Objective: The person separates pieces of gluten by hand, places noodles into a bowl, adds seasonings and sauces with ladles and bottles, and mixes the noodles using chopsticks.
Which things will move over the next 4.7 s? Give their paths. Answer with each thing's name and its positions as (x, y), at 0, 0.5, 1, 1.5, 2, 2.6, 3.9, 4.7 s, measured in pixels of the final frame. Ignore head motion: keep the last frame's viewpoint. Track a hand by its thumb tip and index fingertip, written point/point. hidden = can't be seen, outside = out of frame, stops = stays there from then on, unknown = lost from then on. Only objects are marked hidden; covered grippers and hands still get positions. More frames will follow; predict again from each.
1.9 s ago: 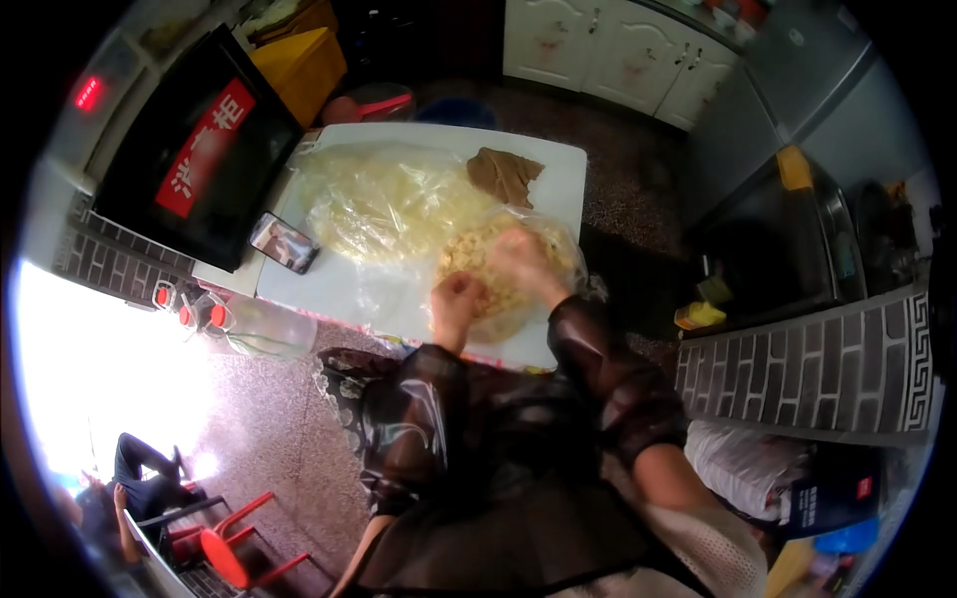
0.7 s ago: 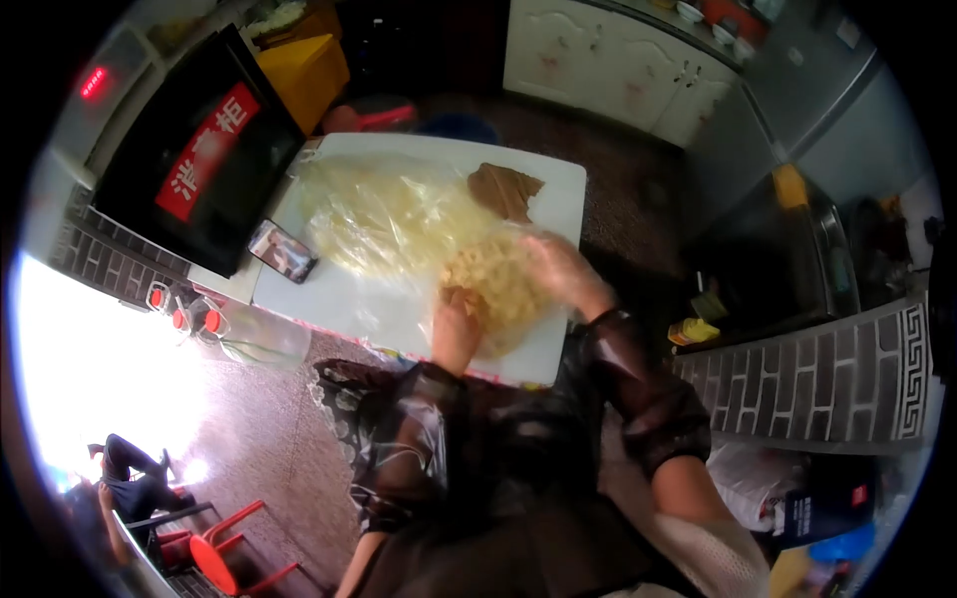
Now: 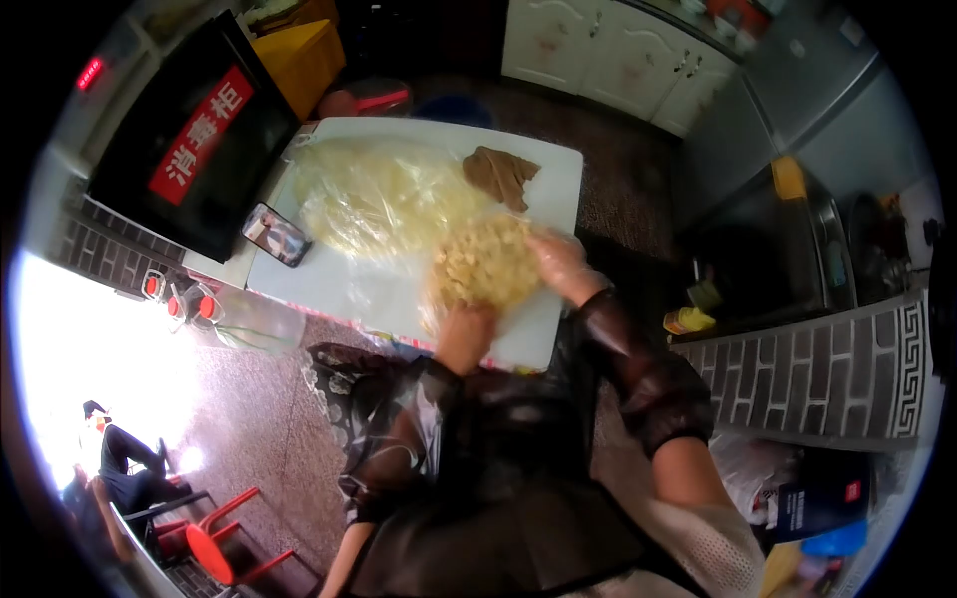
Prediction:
piece of gluten: (474, 306) (476, 277) (494, 264) (470, 260) (478, 263) (485, 258) hidden hidden
left hand: (490, 324)/(491, 318) (488, 274)/(480, 266) (499, 270)/(492, 265) (480, 261)/(479, 260) (491, 267)/(488, 262) (492, 259)/(491, 257) (497, 260)/(495, 263) (490, 266)/(490, 266)
right hand: (537, 253)/(533, 245) (511, 277)/(505, 248) (514, 272)/(508, 263) (526, 241)/(531, 240) (527, 239)/(530, 242) (527, 240)/(534, 242) (500, 267)/(507, 259) (520, 246)/(526, 248)

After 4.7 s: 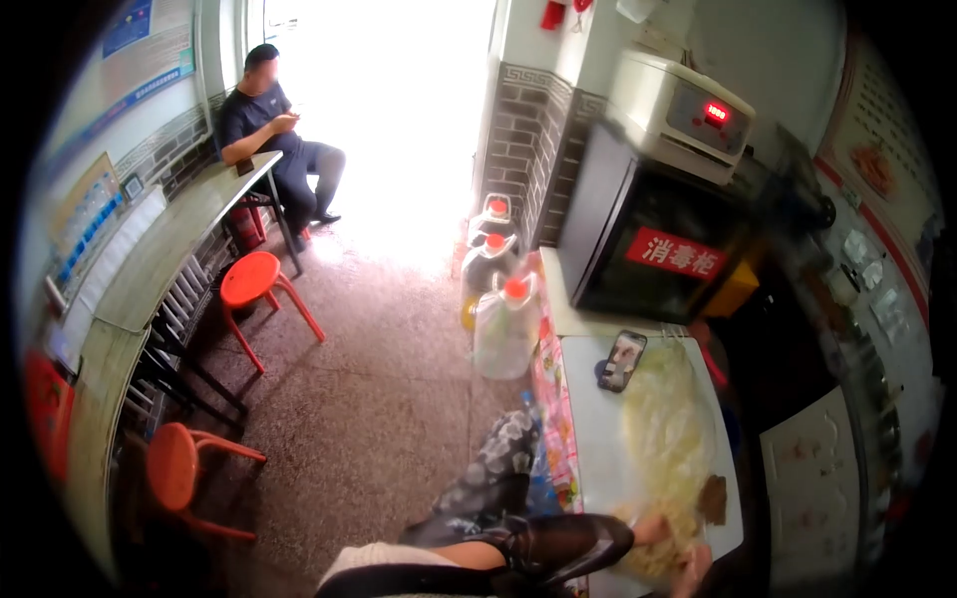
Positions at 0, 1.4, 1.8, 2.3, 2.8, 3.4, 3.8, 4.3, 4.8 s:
left hand: (671, 535)/(667, 534) (658, 536)/(660, 531) (649, 534)/(654, 526) (656, 531)/(659, 523) (656, 537)/(659, 528) stops
right hand: (691, 544)/(690, 548) (673, 541)/(675, 541) (666, 545)/(670, 543) (675, 543)/(678, 541) (669, 544)/(670, 544) (668, 544)/(671, 545) (678, 541)/(677, 544) (670, 545)/(671, 548) (671, 544)/(675, 541)

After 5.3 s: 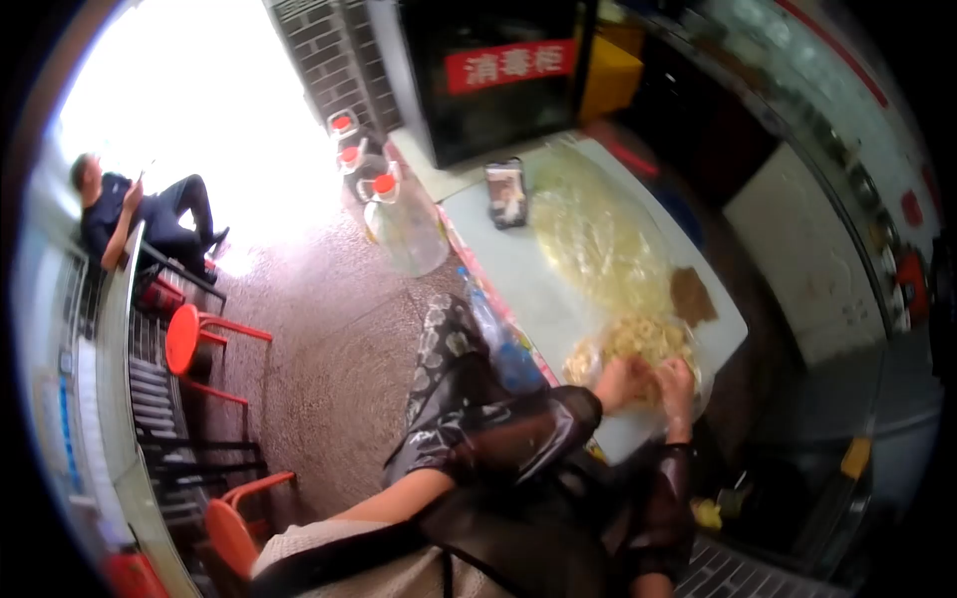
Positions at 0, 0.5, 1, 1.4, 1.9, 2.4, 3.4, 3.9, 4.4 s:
left hand: (647, 374)/(645, 369) (641, 375)/(638, 369) (639, 372)/(637, 372) (640, 361)/(643, 361) (645, 363)/(646, 365) (647, 358)/(649, 359) (683, 421)/(683, 404) (739, 391)/(741, 383) (778, 359)/(763, 344)
right hand: (659, 367)/(664, 370) (651, 369)/(656, 367) (648, 371)/(653, 370) (687, 365)/(688, 364) (667, 365)/(670, 368) (653, 364)/(660, 358) (706, 349)/(713, 327) (787, 304)/(754, 283) (756, 430)/(753, 433)

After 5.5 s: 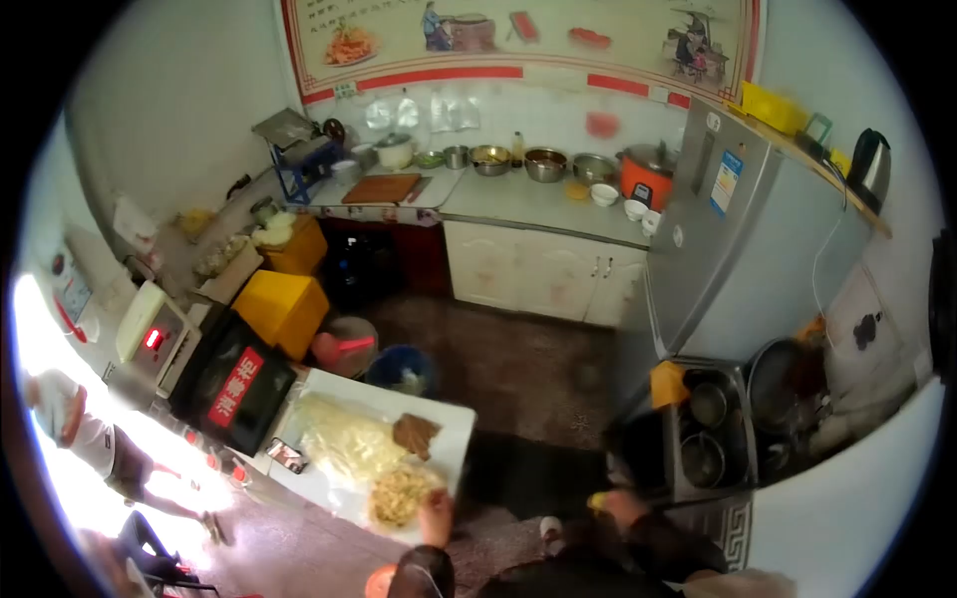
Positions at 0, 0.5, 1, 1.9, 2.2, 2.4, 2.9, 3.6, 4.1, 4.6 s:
yellow box lid: (274, 303) (274, 303) (274, 303) (261, 288) (250, 267) (243, 278) (245, 316) (253, 226) stops
blue-rimmed white bowl: (345, 169) (345, 169) (345, 169) (345, 169) (345, 169) (345, 169) (345, 169) (345, 169) (345, 169) (361, 147)
bagged portion of pale noodles: hidden hidden hidden hidden hidden hidden (276, 297) (290, 213) (342, 181) (350, 171)
left hand: (443, 497)/(441, 493) (421, 486)/(414, 489) (388, 318)/(391, 324) (297, 291)/(304, 298) (279, 272)/(284, 271) (271, 278)/(272, 274) (283, 307)/(284, 309) (290, 218)/(278, 220) (339, 181)/(338, 183) (346, 173)/(345, 172)
right hand: (600, 501)/(603, 501) (572, 338)/(574, 341) (562, 314)/(565, 316) (349, 221)/(351, 225) (301, 235)/(304, 237) (269, 258)/(271, 260) (267, 303)/(266, 307) (283, 211)/(286, 214) (355, 147)/(356, 147) (364, 138)/(364, 138)

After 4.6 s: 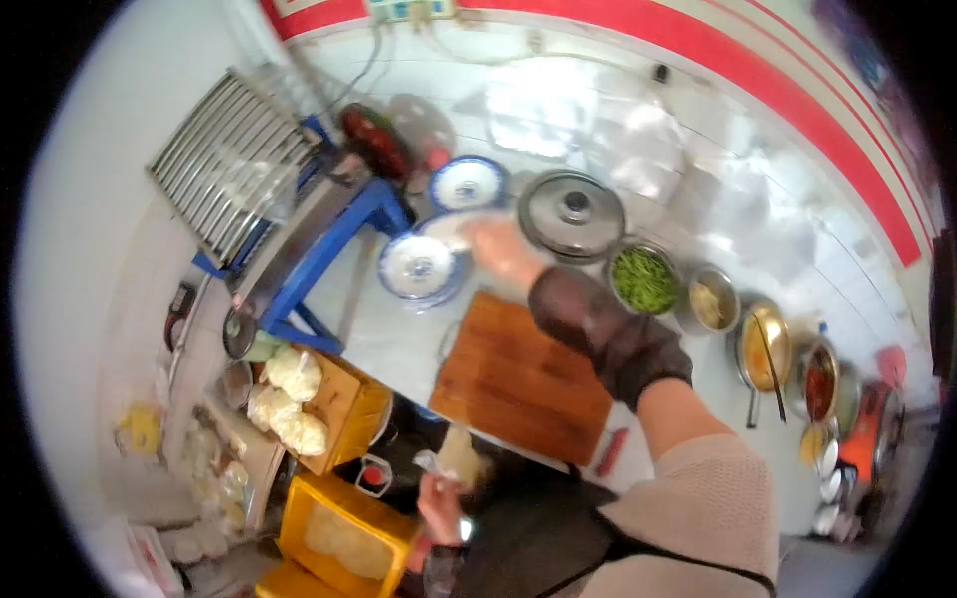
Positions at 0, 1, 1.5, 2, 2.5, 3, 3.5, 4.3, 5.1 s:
blue-rimmed white bowl: (456, 232) (566, 413) (566, 413) (566, 413) (566, 413) (566, 413) (565, 408) (633, 445) (829, 395)
bagged portion of pale noodles: (459, 456) (567, 430) (565, 428) (571, 423) (569, 423) (576, 422) (564, 412) (627, 437) (807, 374)
left hand: (452, 480)/(449, 481) (567, 419)/(560, 412) (565, 417)/(557, 411) (563, 412)/(558, 401) (559, 404)/(558, 397) (551, 440)/(554, 436) (531, 426)/(520, 416) (590, 438)/(601, 417) (739, 446)/(745, 446)
right hand: (473, 243)/(470, 237) (583, 405)/(585, 403) (577, 414)/(577, 411) (592, 401)/(595, 398) (592, 402)/(597, 401) (609, 395)/(609, 394) (592, 399)/(589, 388) (677, 460)/(647, 441) (818, 384)/(821, 371)

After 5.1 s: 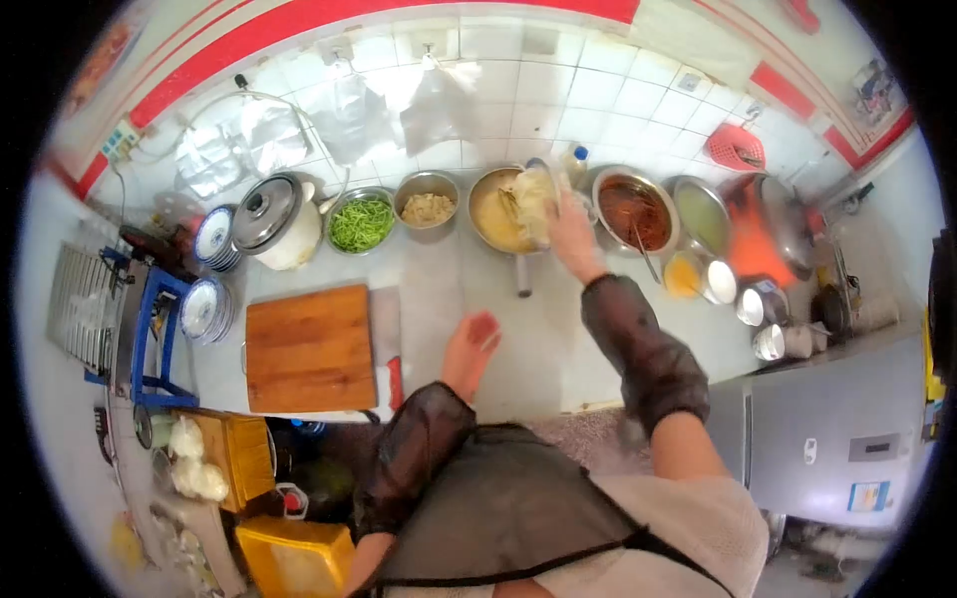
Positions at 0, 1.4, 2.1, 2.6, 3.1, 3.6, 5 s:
blue-rimmed white bowl: (556, 206) hidden hidden hidden hidden (537, 358) (537, 358)
bagged portion of pale noodles: (534, 205) hidden hidden hidden hidden hidden (485, 276)
metal mixing pan with handle: (505, 209) (505, 209) (505, 209) (505, 209) (505, 209) (505, 209) (492, 274)
small handful of noodles: hidden hidden (308, 577) (310, 572) (310, 562) (303, 558) (512, 213)
left hand: (471, 320)/(484, 317) (330, 594)/(329, 597) (340, 597)/(342, 595) (345, 596)/(344, 594) outside (355, 596)/(351, 591) (509, 326)/(517, 340)
right hand: (551, 207)/(562, 193) (304, 566)/(307, 561) (318, 580)/(318, 580) (312, 577)/(315, 577) (311, 567)/(309, 567) (294, 548)/(292, 551) (516, 206)/(511, 202)

